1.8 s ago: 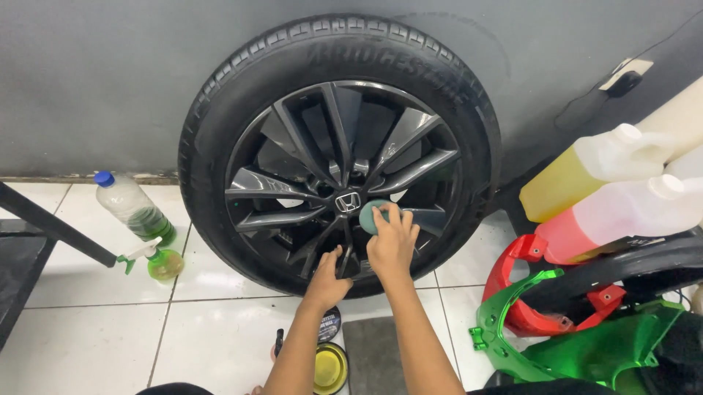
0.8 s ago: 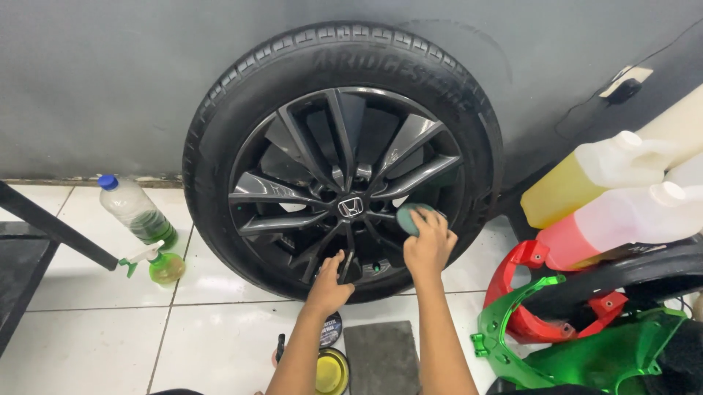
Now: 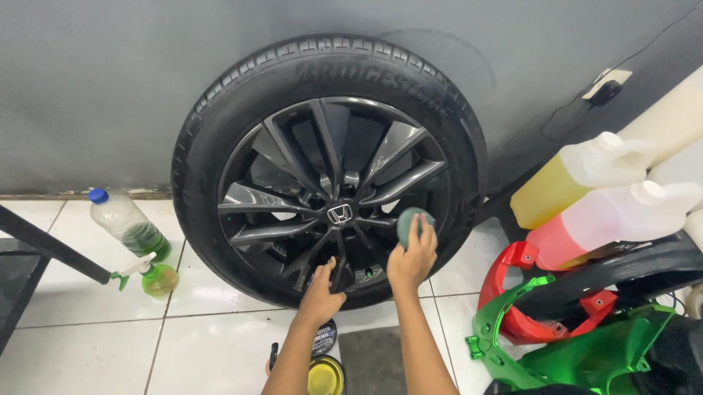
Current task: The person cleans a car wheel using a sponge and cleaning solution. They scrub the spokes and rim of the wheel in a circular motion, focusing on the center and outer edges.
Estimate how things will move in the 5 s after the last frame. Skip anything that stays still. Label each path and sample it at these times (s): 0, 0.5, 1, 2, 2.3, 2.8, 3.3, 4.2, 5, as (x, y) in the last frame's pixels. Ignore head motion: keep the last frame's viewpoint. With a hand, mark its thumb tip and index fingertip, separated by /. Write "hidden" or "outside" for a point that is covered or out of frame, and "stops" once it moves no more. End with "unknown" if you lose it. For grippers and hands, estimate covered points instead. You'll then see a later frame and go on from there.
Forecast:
round green sponge pad: (414, 226) (421, 230) (411, 235) (395, 238) (410, 238) (398, 226) (395, 223) (436, 205) (451, 209)
right hand: (405, 247)/(414, 216) (403, 242)/(428, 221) (395, 241)/(420, 234) (409, 230)/(403, 230) (422, 231)/(424, 236) (391, 240)/(401, 222) (395, 239)/(392, 215) (434, 218)/(420, 200) (457, 221)/(443, 205)

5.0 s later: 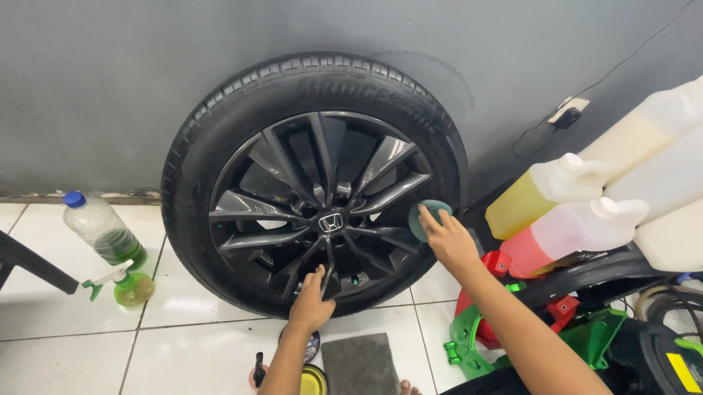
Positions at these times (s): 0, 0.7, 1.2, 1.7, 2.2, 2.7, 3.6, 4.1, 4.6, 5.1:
round green sponge pad: (429, 219) (419, 191) (390, 199) (375, 213) (365, 219) (387, 214) (404, 207) (390, 194) (401, 188) (405, 195)
right hand: (435, 231)/(421, 216) (424, 208)/(415, 182) (393, 217)/(384, 193) (389, 224)/(367, 204) (371, 231)/(354, 215) (396, 235)/(382, 210) (416, 223)/(405, 206) (408, 203)/(390, 189) (407, 198)/(394, 181) (409, 208)/(399, 188)

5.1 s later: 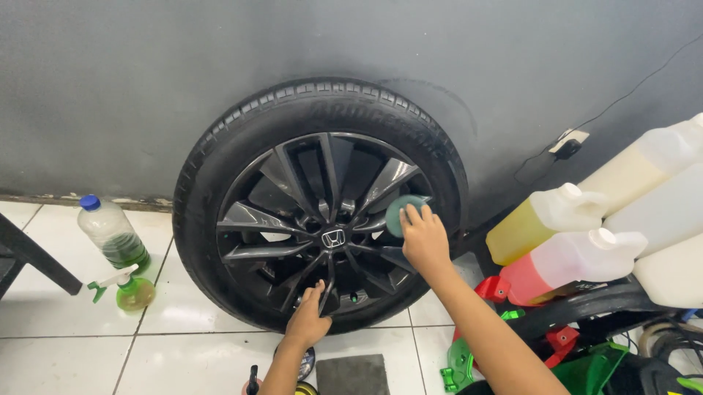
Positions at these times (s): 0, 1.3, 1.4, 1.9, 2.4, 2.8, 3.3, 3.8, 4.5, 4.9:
round green sponge pad: (408, 216) (425, 200) (425, 204) (396, 190) (377, 203) (370, 215) (363, 222) (379, 195) (376, 211) (388, 200)
right hand: (412, 229)/(402, 209) (438, 207)/(421, 193) (434, 218)/(425, 197) (403, 206)/(379, 184) (380, 225)/(363, 200) (368, 241)/(356, 216) (366, 247)/(350, 226) (376, 219)/(365, 194) (378, 229)/(366, 206) (385, 207)/(389, 196)

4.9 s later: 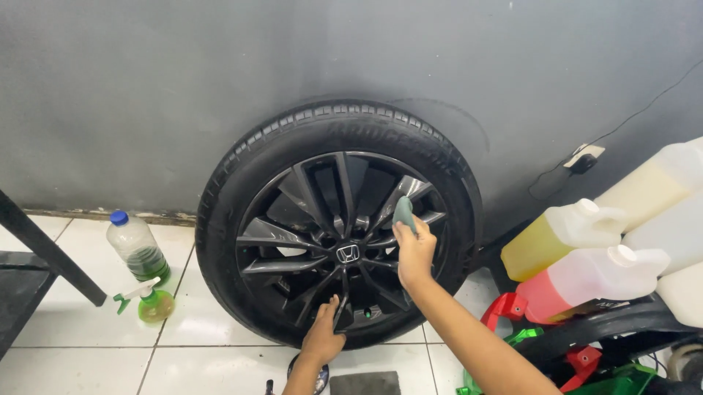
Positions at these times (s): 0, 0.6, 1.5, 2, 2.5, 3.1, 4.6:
round green sponge pad: (403, 216) (420, 207) (414, 205) (404, 212) (404, 206) (382, 175) (347, 186)
left hand: (340, 337)/(334, 295) (338, 337)/(334, 294) (338, 336)/(336, 295) (347, 288)/(342, 272) (308, 281)/(308, 247) (301, 280)/(306, 234) (291, 272)/(287, 247)
right hand: (400, 223)/(404, 212) (416, 213)/(414, 218) (412, 224)/(412, 198) (407, 236)/(391, 213) (403, 232)/(389, 206) (387, 204)/(367, 176) (347, 215)/(334, 191)

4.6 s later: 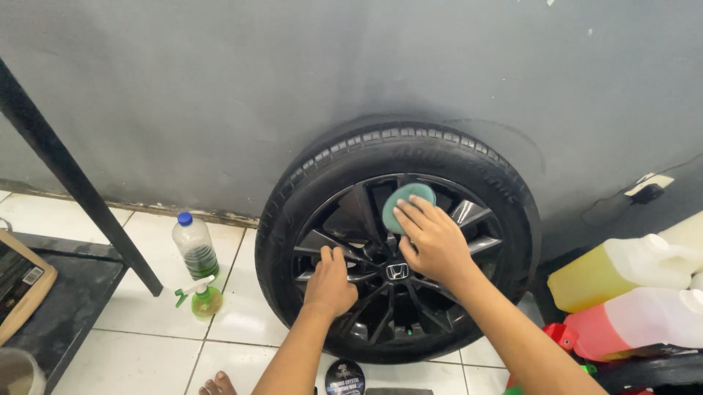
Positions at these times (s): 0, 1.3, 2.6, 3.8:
round green sponge pad: (408, 207) (403, 202) (398, 228) (409, 224)
right hand: (405, 236)/(394, 212) (407, 229)/(395, 210) (407, 257)/(400, 241) (396, 240)/(402, 218)

